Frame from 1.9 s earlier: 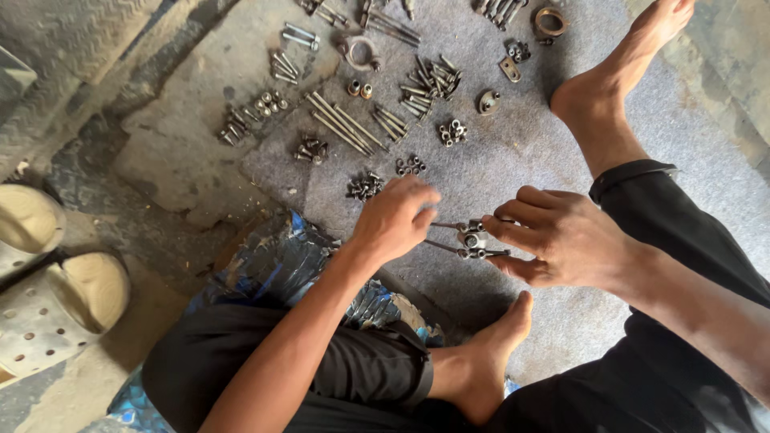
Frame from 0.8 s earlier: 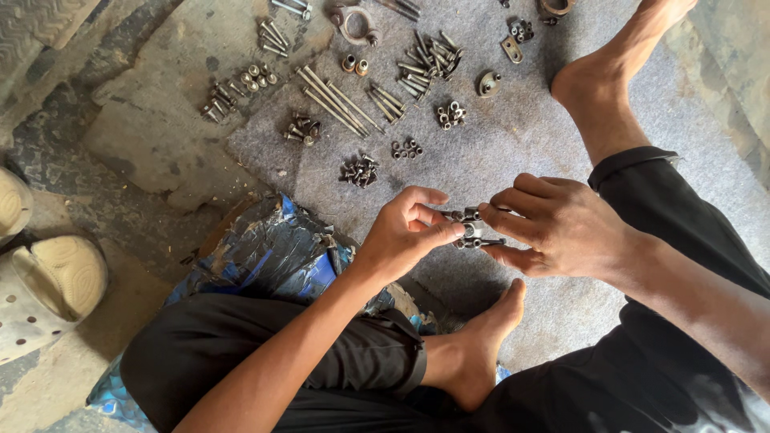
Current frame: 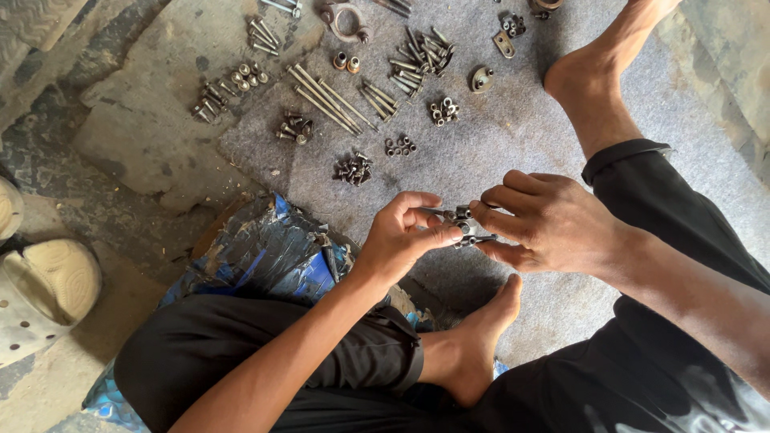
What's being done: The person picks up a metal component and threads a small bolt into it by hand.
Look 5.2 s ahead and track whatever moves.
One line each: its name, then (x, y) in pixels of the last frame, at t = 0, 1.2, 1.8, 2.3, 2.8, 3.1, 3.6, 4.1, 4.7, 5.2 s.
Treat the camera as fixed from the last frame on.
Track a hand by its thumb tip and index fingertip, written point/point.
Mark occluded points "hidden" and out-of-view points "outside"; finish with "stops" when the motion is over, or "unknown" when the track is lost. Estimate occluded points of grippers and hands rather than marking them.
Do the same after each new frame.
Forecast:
left hand: (457, 235)/(440, 202) (453, 243)/(450, 204) (454, 246)/(453, 205) (460, 249)/(454, 200) (471, 238)/(451, 194) (470, 238)/(450, 190) (466, 228)/(454, 203) (469, 228)/(454, 205) (447, 262)/(445, 186) (468, 251)/(458, 205)

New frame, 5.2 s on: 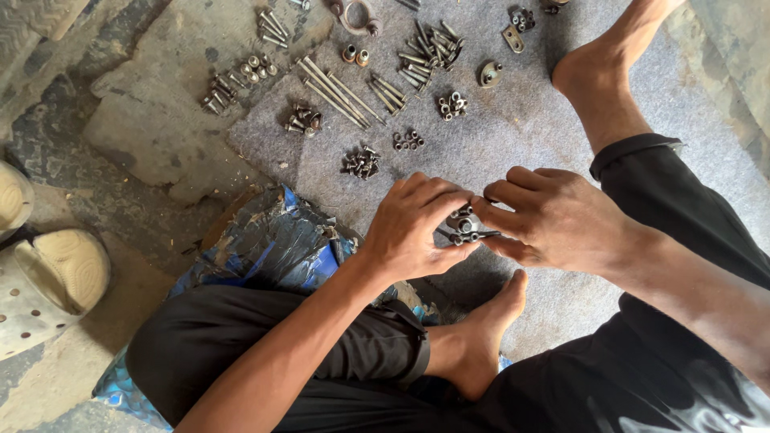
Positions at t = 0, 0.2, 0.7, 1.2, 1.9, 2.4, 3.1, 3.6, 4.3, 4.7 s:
metal rocker assembly with rods: (464, 225) (467, 228) (464, 231) (463, 221) (466, 227) (468, 227) (465, 223) (464, 217) (475, 222) (485, 192)
left hand: (475, 244)/(466, 198) (476, 248)/(469, 199) (470, 257)/(468, 205) (469, 247)/(469, 196) (471, 255)/(474, 207) (467, 256)/(477, 202) (472, 254)/(479, 199) (467, 276)/(475, 180) (456, 195)/(443, 144) (435, 181)/(438, 172)
right hand: (490, 243)/(481, 202) (490, 244)/(478, 204) (500, 251)/(471, 222) (508, 245)/(461, 225) (505, 241)/(448, 234) (503, 245)/(451, 232) (505, 241)/(455, 226) (502, 235)/(455, 224) (527, 234)/(461, 228) (528, 224)/(466, 194)

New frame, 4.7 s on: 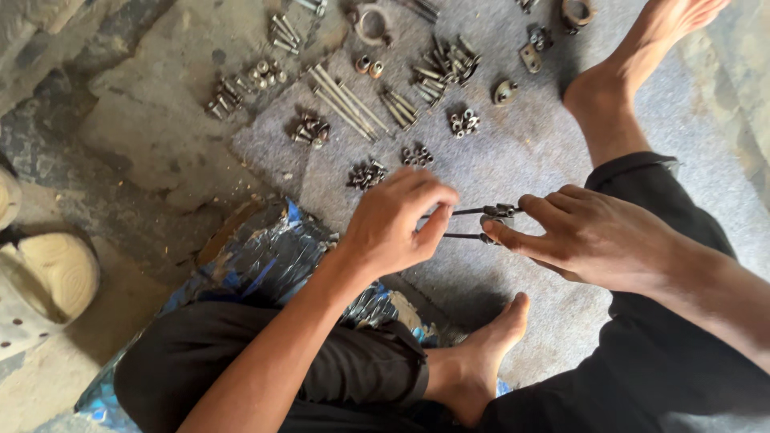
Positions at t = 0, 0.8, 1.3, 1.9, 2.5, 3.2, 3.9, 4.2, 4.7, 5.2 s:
metal rocker assembly with rods: (494, 220) (491, 235) (490, 231) (486, 242) (493, 240) (491, 240) (487, 235) stops
left hand: (446, 208)/(450, 200) (440, 224)/(445, 225) (423, 219)/(444, 211) (450, 212)/(457, 208) (488, 232)/(483, 216) (488, 230)/(484, 221) (455, 240)/(473, 205) (483, 288)/(459, 252) (487, 267)/(463, 253) (486, 263)/(462, 254)
right hand: (534, 252)/(476, 221) (531, 268)/(481, 242) (525, 266)/(478, 239) (545, 266)/(473, 247) (545, 271)/(474, 247) (541, 259)/(474, 242) (536, 256)/(475, 240) (535, 254)/(476, 239) (535, 257)/(474, 239) (534, 263)/(472, 236)

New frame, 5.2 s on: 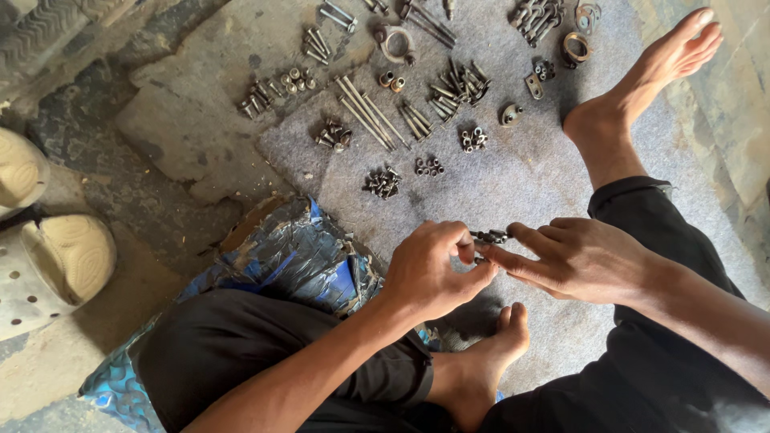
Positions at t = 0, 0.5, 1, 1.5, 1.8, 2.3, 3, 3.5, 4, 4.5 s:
left hand: (491, 271)/(467, 262) (495, 270)/(487, 230) (495, 273)/(498, 234) (494, 274)/(498, 235) (492, 272)/(497, 234) (489, 271)/(491, 235) (483, 284)/(486, 227) stops
right hand: (532, 272)/(479, 245) (542, 274)/(475, 244) (542, 273)/(482, 247) (545, 275)/(483, 251) (547, 276)/(483, 252) (541, 273)/(480, 253) (526, 269)/(475, 245) (507, 271)/(492, 239) (517, 274)/(486, 249) (518, 273)/(484, 249)

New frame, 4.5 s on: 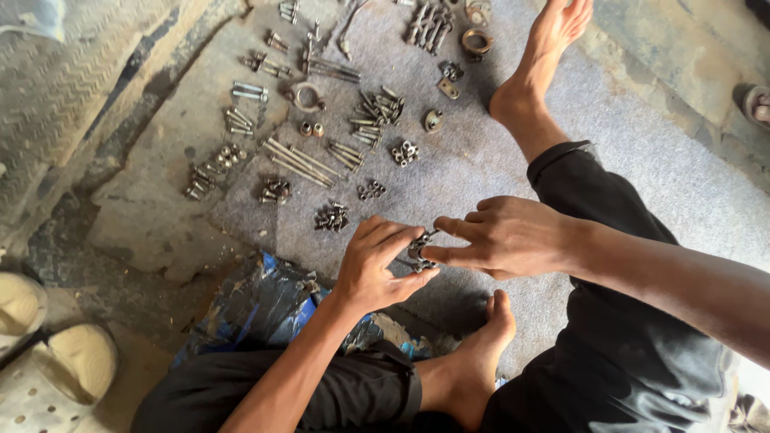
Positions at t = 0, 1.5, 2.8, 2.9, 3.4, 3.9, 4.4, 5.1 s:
left hand: (432, 270)/(420, 229) (385, 236)/(385, 221) (430, 265)/(405, 214) (428, 264)/(405, 213) (430, 263)/(420, 221) (421, 268)/(415, 220) (423, 265)/(413, 220) (420, 262)/(412, 221)
right hand: (469, 262)/(425, 248) (445, 260)/(443, 241) (458, 259)/(450, 244) (457, 259)/(451, 243) (457, 258)/(451, 244) (459, 251)/(450, 239) (453, 252)/(449, 239) (467, 248)/(422, 238)

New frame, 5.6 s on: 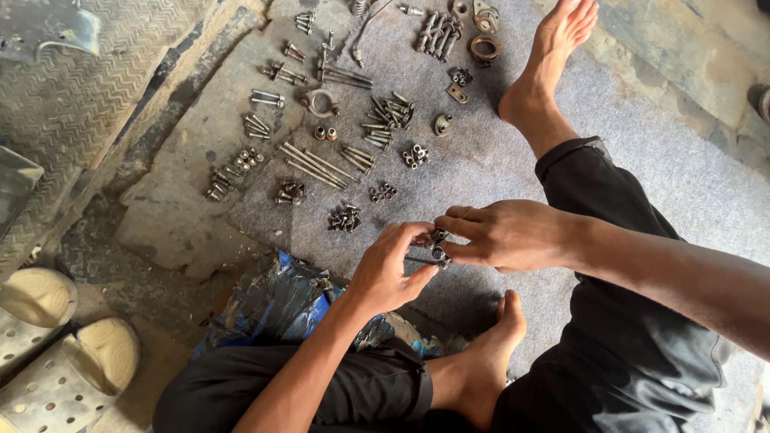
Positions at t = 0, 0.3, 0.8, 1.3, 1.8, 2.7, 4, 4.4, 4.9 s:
L-shaped hex key: hidden hidden hidden hidden (374, 280) hidden (385, 253) (403, 252) (418, 244)
left hand: (436, 269)/(430, 226) (431, 272)/(429, 227) (437, 276)/(426, 224) (440, 285)/(422, 238) (402, 261)/(402, 213) (446, 275)/(429, 241) (355, 291)/(350, 265) (386, 293)/(386, 288) (417, 239)/(418, 233)
right hand: (475, 253)/(450, 243) (479, 243)/(451, 240) (471, 244)/(443, 240) (474, 244)/(430, 241) (476, 238)/(433, 238) (469, 239)/(435, 237) (475, 238)/(437, 237) (475, 250)/(446, 242) (471, 254)/(448, 245)

